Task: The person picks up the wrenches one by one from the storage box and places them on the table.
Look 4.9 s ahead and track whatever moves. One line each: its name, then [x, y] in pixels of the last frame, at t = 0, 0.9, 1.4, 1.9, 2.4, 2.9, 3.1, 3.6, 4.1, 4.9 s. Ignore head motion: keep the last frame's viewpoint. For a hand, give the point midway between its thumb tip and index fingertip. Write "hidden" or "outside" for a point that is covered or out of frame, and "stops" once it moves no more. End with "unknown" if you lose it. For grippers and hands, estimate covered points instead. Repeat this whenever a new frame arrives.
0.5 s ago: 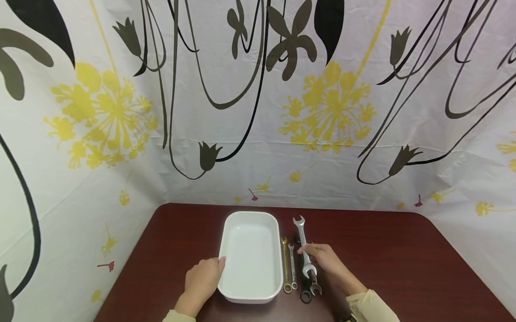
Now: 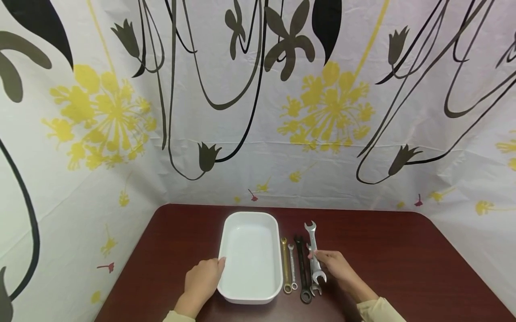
large silver open-ended wrench: [314, 252] [326, 259] [325, 260] [326, 260] [325, 261] [324, 261] [324, 261] stops
right hand: [316, 255] [327, 262] [327, 263] [328, 263] [332, 267] stops

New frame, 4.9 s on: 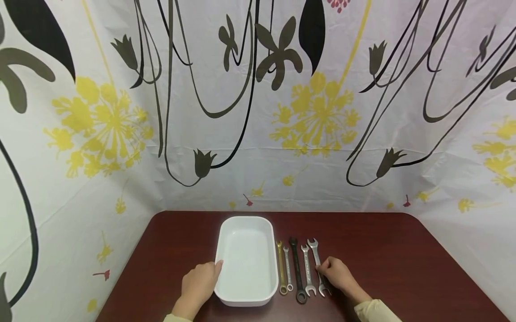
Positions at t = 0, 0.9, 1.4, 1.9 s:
left hand: [222, 271] [221, 269] [216, 263] [219, 246]
right hand: [326, 269] [329, 272] [338, 264] [345, 243]

